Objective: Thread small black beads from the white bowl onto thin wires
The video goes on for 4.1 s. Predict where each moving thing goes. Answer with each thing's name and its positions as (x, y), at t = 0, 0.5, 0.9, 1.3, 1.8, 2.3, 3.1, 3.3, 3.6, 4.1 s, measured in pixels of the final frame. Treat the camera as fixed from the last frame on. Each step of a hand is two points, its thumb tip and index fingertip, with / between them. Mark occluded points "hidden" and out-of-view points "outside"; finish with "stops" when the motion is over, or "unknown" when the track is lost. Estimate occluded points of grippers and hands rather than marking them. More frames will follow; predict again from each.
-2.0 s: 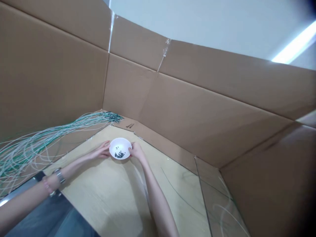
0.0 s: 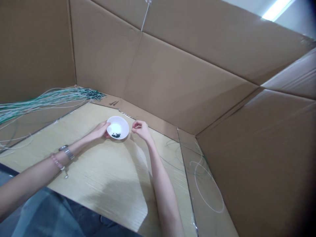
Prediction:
white bowl: (118, 128) (108, 118) (112, 123) (117, 127) (121, 133) (120, 133) (112, 121) (112, 122) (111, 121) (114, 124)
small black bead: hidden (136, 131) (132, 142) stops
left hand: (113, 122)/(113, 126) (104, 115)/(104, 117) unknown
right hand: (128, 127)/(129, 125) (133, 129)/(134, 128) (135, 129)/(136, 128) (123, 130)/(124, 127) (115, 139)/(116, 136) (115, 137)/(116, 134) (133, 128)/(134, 126) (133, 129)/(134, 127) (134, 129)/(135, 128) (132, 127)/(133, 125)

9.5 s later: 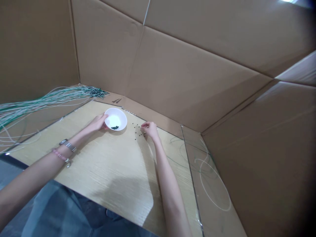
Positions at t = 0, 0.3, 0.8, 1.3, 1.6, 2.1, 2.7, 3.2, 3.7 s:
white bowl: hidden (116, 120) (121, 131) (122, 130) (121, 129) (118, 123) stops
right hand: (140, 125)/(141, 124) (140, 125)/(141, 123) (117, 136)/(119, 133) (116, 134)/(118, 132) (123, 127)/(124, 125) (139, 124)/(139, 123) (141, 123)/(141, 122) stops

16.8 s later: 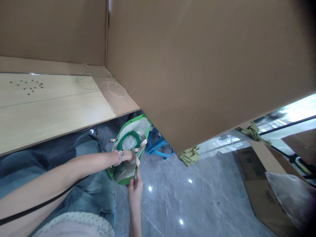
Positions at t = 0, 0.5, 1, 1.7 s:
coil of green wire: (128, 144) (128, 144) (128, 144) (127, 151)
green tote bag: (129, 150) (129, 149) (130, 150) (128, 157)

